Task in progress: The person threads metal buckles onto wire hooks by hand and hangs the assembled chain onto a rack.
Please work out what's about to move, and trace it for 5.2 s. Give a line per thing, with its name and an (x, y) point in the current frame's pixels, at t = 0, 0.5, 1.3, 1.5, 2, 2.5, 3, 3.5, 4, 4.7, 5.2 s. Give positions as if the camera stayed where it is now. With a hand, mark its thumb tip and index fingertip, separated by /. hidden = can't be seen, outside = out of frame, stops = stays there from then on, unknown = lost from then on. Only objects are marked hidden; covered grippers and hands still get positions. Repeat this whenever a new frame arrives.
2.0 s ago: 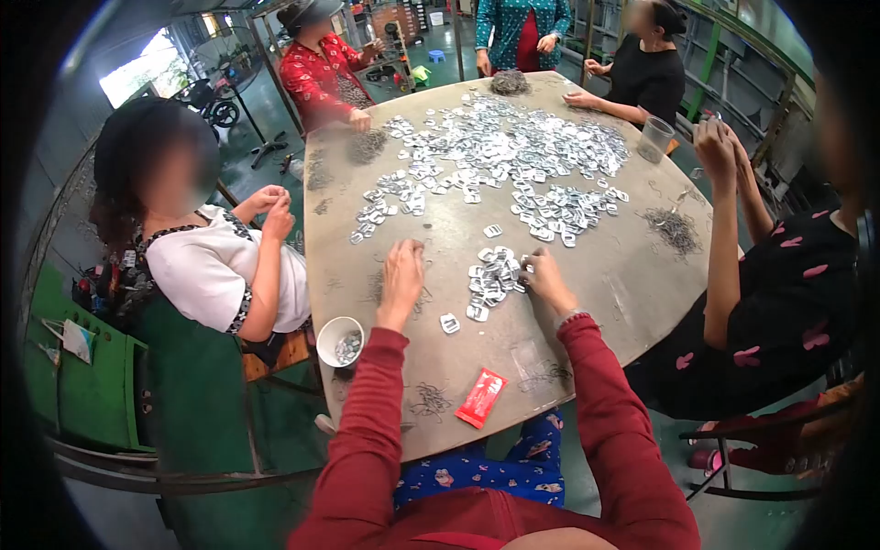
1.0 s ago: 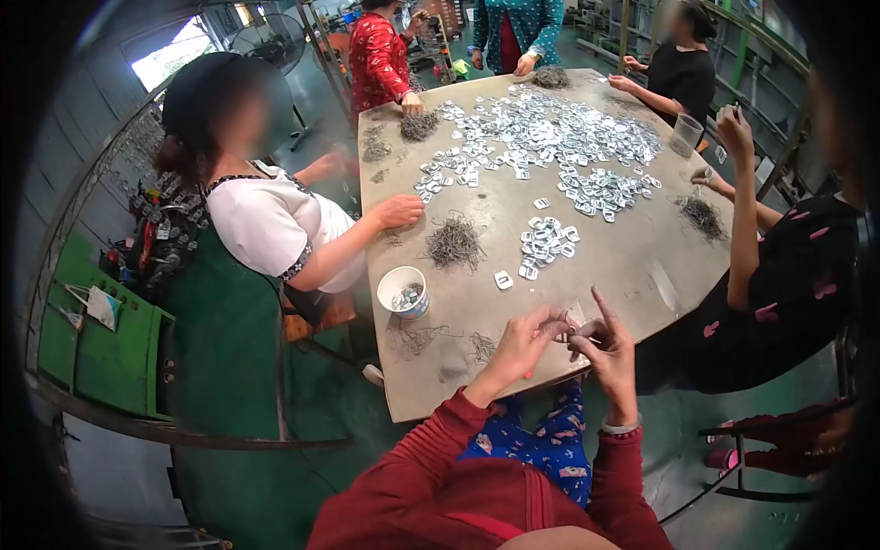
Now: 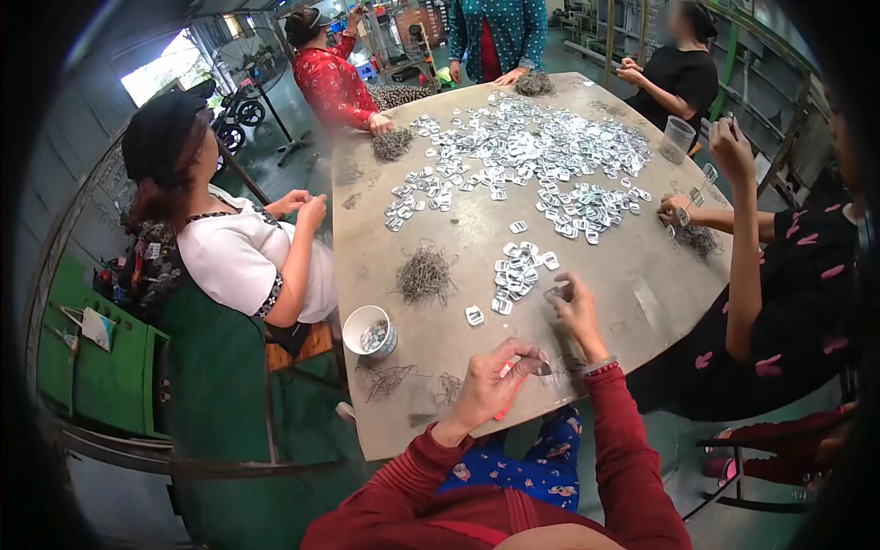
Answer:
chain of metal buckles and wire hooks: (540, 367) (569, 401) (592, 409) (591, 420) (593, 440) (609, 444) (610, 446) (613, 451) (614, 453) (609, 460) (608, 465)
tangled clump of wire hooks: (425, 275) (425, 275) (428, 276) (439, 276) (443, 254) (453, 264) (429, 254) (417, 261) stops
silver metal buckle: (561, 293) (572, 386) (602, 398) (601, 409) (607, 426) (623, 432) (624, 434) (627, 439) (629, 441) (623, 449) (619, 454)
left hand: (532, 363)/(536, 357) (563, 405)/(565, 399) (445, 277)/(424, 253) (447, 292)/(444, 262) (440, 274)/(434, 251) (439, 287)/(445, 266) (429, 268)/(413, 248) (456, 304)/(456, 304) (446, 284)/(443, 282) (454, 286)/(450, 280) (451, 280)/(449, 271)
right hand: (552, 295)/(554, 289) (587, 394)/(589, 381) (612, 405)/(615, 389) (614, 416)/(616, 401) (617, 436)/(619, 421) (632, 438)/(637, 424) (633, 441)/(639, 428) (637, 445)/(643, 432) (638, 450)/(645, 435) (631, 455)/(637, 444) (627, 461)/(631, 452)

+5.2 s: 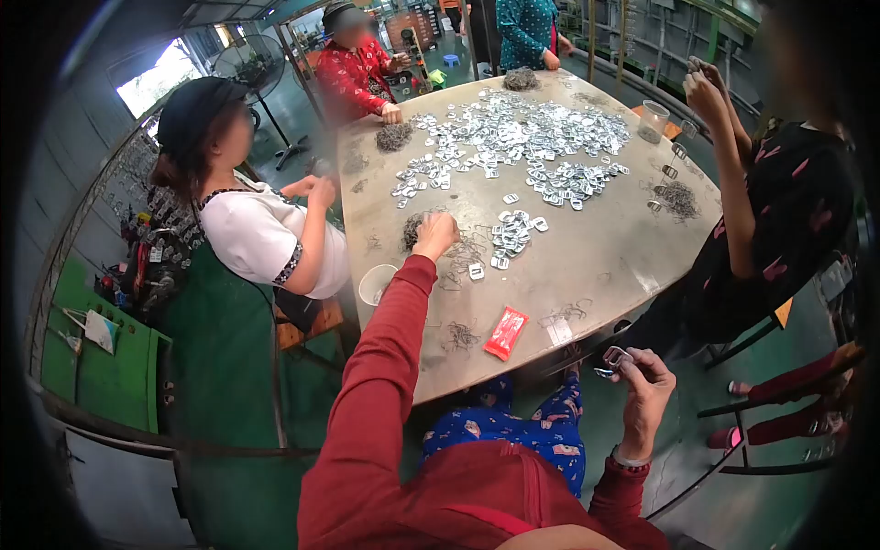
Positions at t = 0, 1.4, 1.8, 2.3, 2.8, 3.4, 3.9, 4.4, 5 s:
chain of metal buckles and wire hooks: (608, 368) (570, 363) (558, 367) (566, 368) (565, 374) (565, 361) (571, 366) (563, 365) (551, 363)
silver metal buckle: (539, 224) (539, 224) (537, 221) (582, 323) (584, 352) (573, 350) (572, 365) (562, 363) hidden
left hand: (455, 238)/(453, 231) (572, 359)/(572, 355) (556, 366)/(559, 359) (572, 362)/(572, 357) (561, 358)/(561, 344) (452, 290)/(452, 282) (562, 370)/(563, 362) (565, 362)/(563, 356) (551, 367)/(552, 358)
right hand: (624, 363)/(626, 354) (613, 332)/(608, 325) (545, 226)/(540, 216) (592, 330)/(596, 314) (596, 358)/(599, 349) (584, 355)/(585, 346) (578, 365)/(582, 358) (572, 373)/(574, 367) (525, 225)/(529, 217)

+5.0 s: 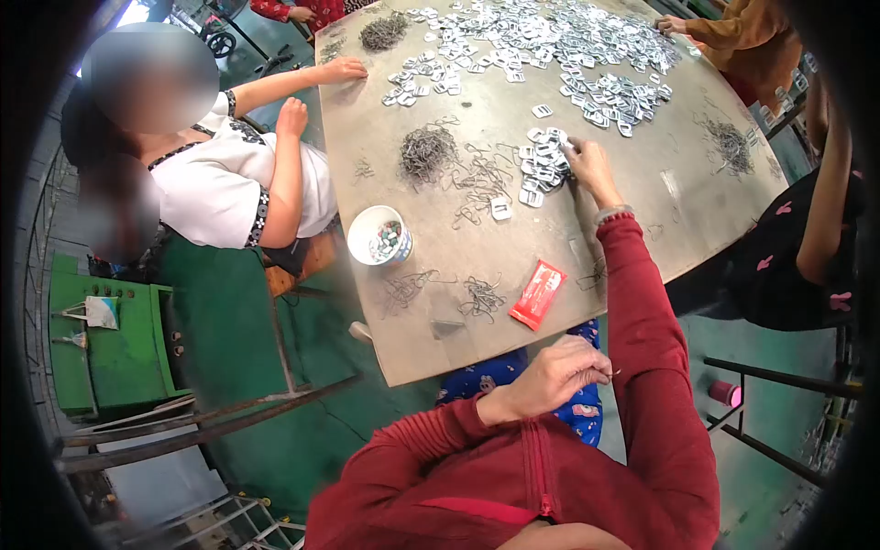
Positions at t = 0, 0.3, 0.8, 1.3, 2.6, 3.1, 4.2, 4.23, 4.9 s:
chain of metal buckles and wire hooks: (602, 375) (599, 385) (602, 417) (609, 408) (611, 389) (595, 364) (605, 405) (605, 405) (613, 378)
silver metal buckle: (565, 143) (565, 185) (597, 194) (595, 226) (636, 371) (620, 358) (629, 391) (629, 390) hidden
left hand: (600, 379)/(605, 371) (597, 388)/(603, 384) (602, 403)/(606, 400) (608, 402)/(616, 400) (613, 387)/(615, 376) (452, 223)/(444, 211) (618, 400)/(620, 392) (618, 398)/(620, 391) (609, 365)/(616, 363)
right hand: (562, 150)/(566, 138) (576, 186)/(577, 177) (607, 189)/(602, 184) (593, 234)/(598, 229) (644, 383)/(650, 374) (630, 363)/(631, 358) (626, 389)/(632, 379) (626, 388)/(633, 379) (670, 298)/(659, 292)

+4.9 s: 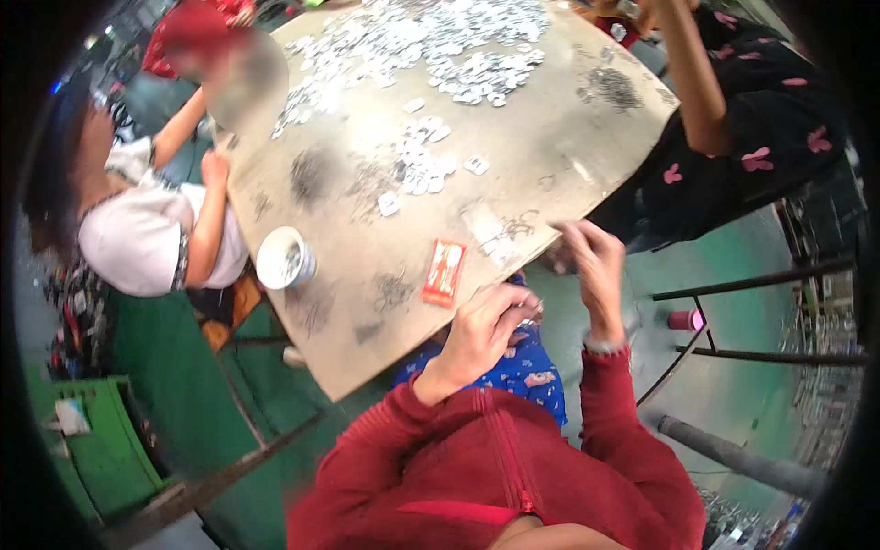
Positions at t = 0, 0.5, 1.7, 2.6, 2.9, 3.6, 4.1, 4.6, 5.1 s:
chain of metal buckles and wire hooks: (528, 319) (521, 322) (496, 318) (538, 323) (533, 323) (516, 318) (517, 343) (539, 304) (508, 322)
silver metal buckle: (476, 165) (470, 173) (528, 309) (545, 316) (540, 316) hidden hidden hidden hidden
silver metal buckle: hidden hidden hidden hidden hidden (447, 161) (507, 204) (546, 288) (533, 310)
left hand: (520, 308)/(525, 303) (514, 314)/(518, 306) (350, 224)/(349, 223) (531, 334)/(528, 325) (535, 332)/(531, 323) (519, 318)/(517, 309) (526, 328)/(528, 319) (530, 315)/(529, 307) (363, 210)/(359, 204)
right hand: (564, 228)/(553, 227) (473, 179)/(474, 174) (539, 316)/(541, 301) (543, 319)/(550, 304) (539, 324)/(546, 315) (444, 141)/(447, 154) (516, 201)/(511, 194) (558, 295)/(559, 287) (547, 316)/(554, 303)

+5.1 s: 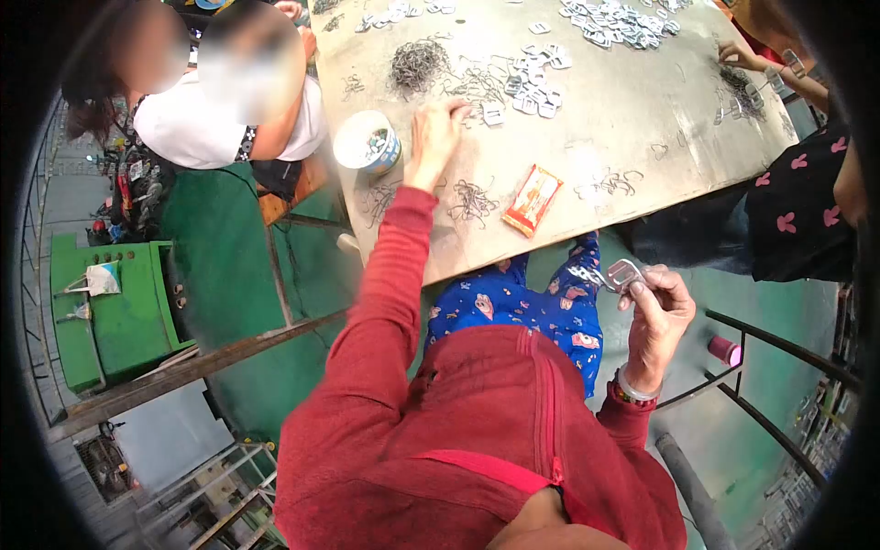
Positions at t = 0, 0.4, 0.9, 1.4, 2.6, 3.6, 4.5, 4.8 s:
chain of metal buckles and wire hooks: (593, 276) (587, 282) (602, 294) (594, 281) (599, 286) (580, 288) (587, 300) (592, 286)
silver metal buckle: (622, 274) (618, 281) (619, 292) hidden hidden hidden hidden hidden
silver metal buckle: hidden hidden hidden hidden (612, 272) (590, 295) (601, 301) (606, 281)
left hand: (466, 111)/(463, 105) (455, 111)/(454, 107) (601, 307)/(605, 297) (593, 280)/(599, 274) (586, 284)/(591, 264) (591, 181)/(592, 173) (442, 78)/(442, 70) (563, 167)/(569, 166)
right hand: (632, 286)/(645, 276) (628, 292)/(638, 282) (622, 301)/(633, 291) (641, 193)/(638, 176) (622, 284)/(629, 271) (595, 303)/(598, 290) (609, 310)/(609, 302) (613, 293)/(615, 276)

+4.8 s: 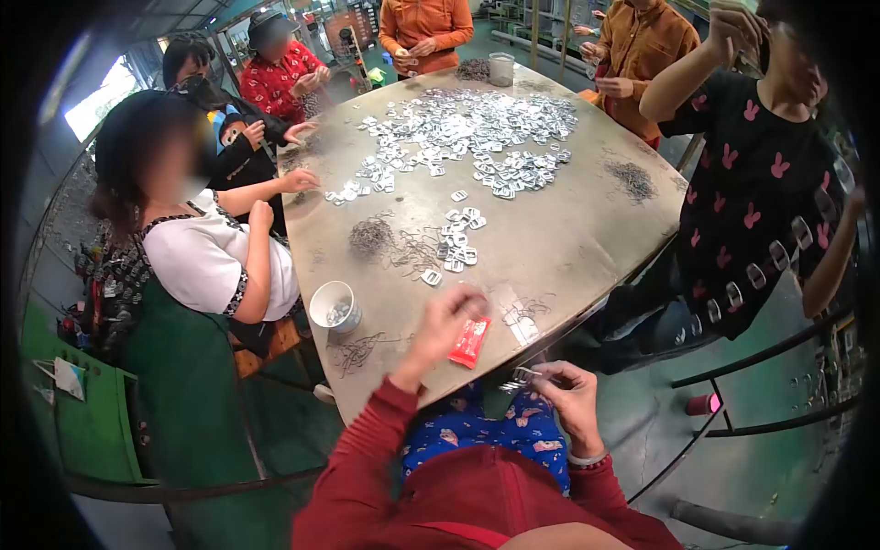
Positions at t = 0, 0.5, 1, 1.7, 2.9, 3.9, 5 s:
chain of metal buckles and wire hooks: (520, 381) (547, 378) (535, 381) (526, 362) (503, 359) (499, 404) (509, 397)
silver metal buckle: hidden hidden hidden (526, 317) (513, 356) (507, 394) (535, 369)
left hand: (478, 304)/(483, 302) (540, 371)/(542, 362) (533, 384)/(533, 378) (523, 366)/(527, 361) (399, 273)/(397, 270) (507, 307)/(509, 299) (449, 292)/(451, 284)
right hand: (537, 381)/(536, 369) (549, 380)/(553, 371) (489, 258)/(486, 261) (537, 315)/(533, 308) (522, 359)/(520, 350) (518, 397)/(517, 387) (542, 369)/(545, 355)

